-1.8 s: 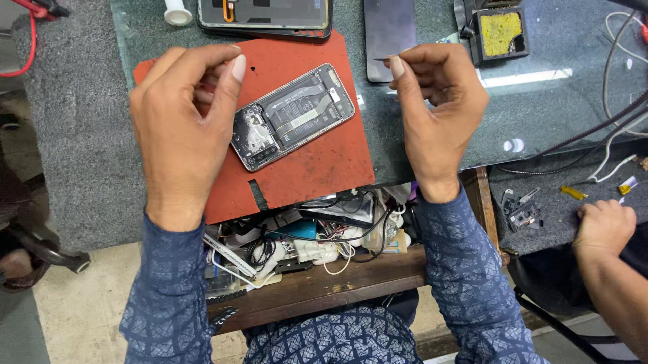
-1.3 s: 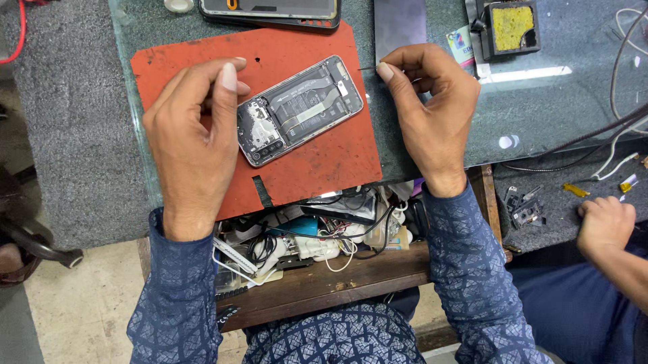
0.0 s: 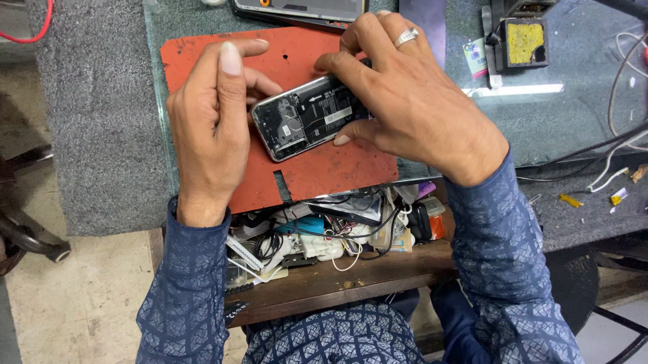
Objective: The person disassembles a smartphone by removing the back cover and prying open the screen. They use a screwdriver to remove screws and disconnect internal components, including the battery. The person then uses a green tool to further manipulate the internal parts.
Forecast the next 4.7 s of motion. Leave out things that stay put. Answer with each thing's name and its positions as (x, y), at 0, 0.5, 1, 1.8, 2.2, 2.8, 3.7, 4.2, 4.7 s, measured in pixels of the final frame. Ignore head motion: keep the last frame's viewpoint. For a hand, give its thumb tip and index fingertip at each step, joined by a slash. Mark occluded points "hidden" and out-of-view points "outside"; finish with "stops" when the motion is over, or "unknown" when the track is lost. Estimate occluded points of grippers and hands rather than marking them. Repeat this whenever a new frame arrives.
opened smartphone with exposed battery: (315, 114) (364, 60) (354, 81) (348, 85) (341, 92) (338, 133) (326, 138) stops
black phone back cover with orange flex cable: (299, 6) (299, 6) (299, 6) (299, 6) (299, 6) (299, 6) (299, 6) (299, 6) (282, 39)
left hand: (231, 55)/(263, 57) (255, 67)/(299, 58) (331, 107)/(332, 98) (324, 107)/(330, 98) (323, 103)/(324, 96) (330, 117)/(321, 109) (310, 102)/(291, 118) (302, 97)/(285, 116) (274, 81)/(259, 116)
right hand: (347, 138)/(324, 71) (385, 82)/(378, 77) (393, 93)/(372, 57) (387, 98)/(365, 74) (396, 88)/(395, 60) (459, 346)/(456, 327) (458, 351)/(464, 318) (410, 276)/(422, 234) unknown

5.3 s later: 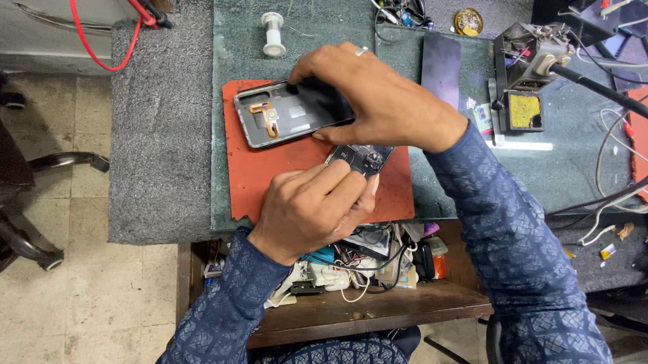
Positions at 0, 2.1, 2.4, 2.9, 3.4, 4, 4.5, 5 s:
opened smartphone with exposed battery: (349, 177) (356, 177) (358, 166) (357, 170) (353, 163) stops
precision screwdriver: hidden (480, 62) (477, 140) (465, 176) (440, 160) (427, 160) (416, 164) (428, 161)
left hand: (375, 182)/(345, 196) (364, 158)/(351, 143) (380, 199)/(368, 134) (378, 202)/(385, 144) (380, 195)/(387, 164) (378, 198)/(387, 163) (375, 198)/(379, 165) (380, 199)/(389, 164)
right hand: (324, 136)/(296, 77) (479, 52)/(471, 62) (466, 139)/(459, 107) (465, 191)/(437, 179) (447, 185)/(418, 165) (426, 177)/(428, 160) (416, 189)/(408, 167) (435, 184)/(410, 151)

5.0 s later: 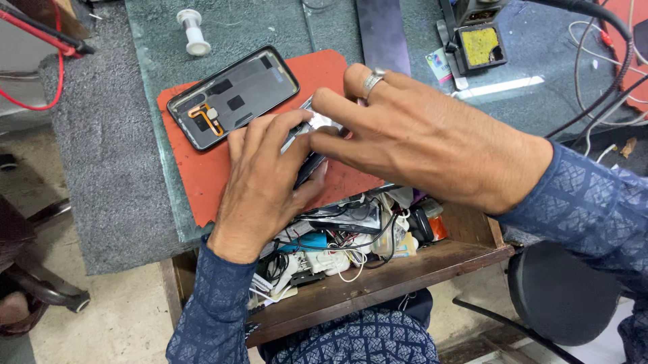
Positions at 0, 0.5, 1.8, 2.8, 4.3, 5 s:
precision screwdriver: (344, 123) (347, 122) (362, 122) (397, 118) (381, 107) (363, 111)
left hand: (323, 173)/(320, 136) (322, 173)/(316, 134) (327, 167)/(321, 137) (321, 151)/(324, 147) (286, 118)/(281, 99) (261, 110)/(256, 96)
right hand: (359, 145)/(322, 117) (354, 149)/(324, 120) (358, 160)/(344, 140) (406, 132)/(374, 122) (376, 130)/(369, 113) (370, 118)/(377, 114)

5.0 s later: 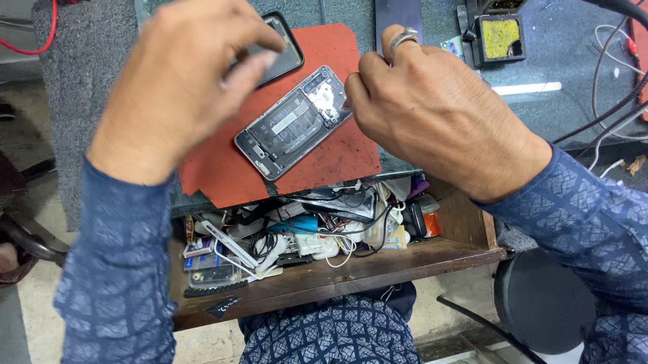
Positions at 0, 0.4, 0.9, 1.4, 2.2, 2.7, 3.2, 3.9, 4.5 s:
opened smartphone with exposed battery: (296, 122) (303, 120) (310, 119) (311, 118) (305, 114) (304, 113) (307, 119) stops
precision screwdriver: (375, 81) (374, 82) (380, 80) (374, 85) (391, 80) (385, 81) (376, 56) (362, 49) (356, 45)
left hand: (265, 67)/(261, 52) (341, 141)/(337, 97) (345, 135)/(334, 99) (345, 132)/(333, 99) (345, 131)/(336, 102) (333, 106)/(327, 97) (302, 74)/(305, 75) (285, 63)/(286, 76) (291, 68)/(285, 81)
right hand: (382, 90)/(389, 84) (379, 96)/(371, 76) (380, 102)/(356, 79) (382, 101)/(354, 73) (392, 112)/(374, 91) (392, 107)/(367, 83) (385, 75)/(360, 62) (364, 59)/(361, 41) (339, 62)/(340, 42)

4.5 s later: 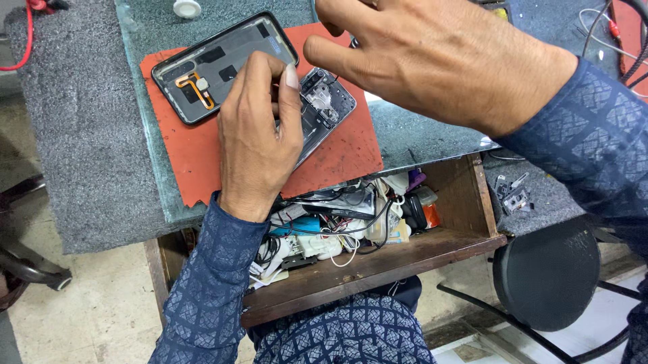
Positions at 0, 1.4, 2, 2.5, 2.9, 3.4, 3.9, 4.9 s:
precision screwdriver: (356, 42) (363, 42) (351, 48) (350, 32) (347, 30) (343, 28) (336, 27) (338, 24)
left hand: (290, 69)/(284, 82) (310, 85)/(300, 84) (309, 86)/(298, 84) (293, 72)/(291, 77) (292, 70)/(287, 75) stops
right hand: (339, 60)/(340, 40) (371, 64)/(353, 51) (358, 66)/(341, 55) (351, 53)/(338, 38) (346, 41)/(353, 33) (344, 32)/(338, 17) (333, 51)/(324, 29) (331, 27)/(321, 13)

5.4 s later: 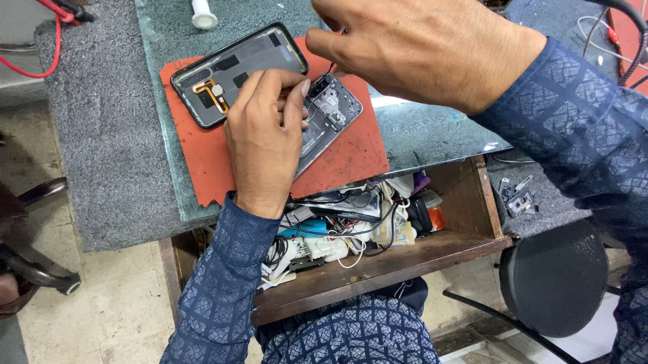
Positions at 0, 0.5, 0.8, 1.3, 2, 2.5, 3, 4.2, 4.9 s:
precision screwdriver: (346, 34) (347, 36) (356, 40) (347, 36) (340, 50) (328, 67) (319, 64) stops
left hand: (305, 83)/(300, 86) (309, 86)/(300, 88) (305, 84)/(298, 88) (304, 84)/(298, 85) (307, 87)/(297, 89) (291, 77)/(289, 84) (288, 82)/(288, 82) (284, 88)/(283, 85) (289, 86)/(287, 88)
right hand: (341, 46)/(318, 34) (359, 45)/(342, 37) (360, 54)/(351, 44) (355, 49)/(341, 41) (341, 72)/(324, 54) (334, 86)/(322, 73) (322, 78)/(314, 62) (308, 78)/(312, 65) (309, 75)/(296, 63)

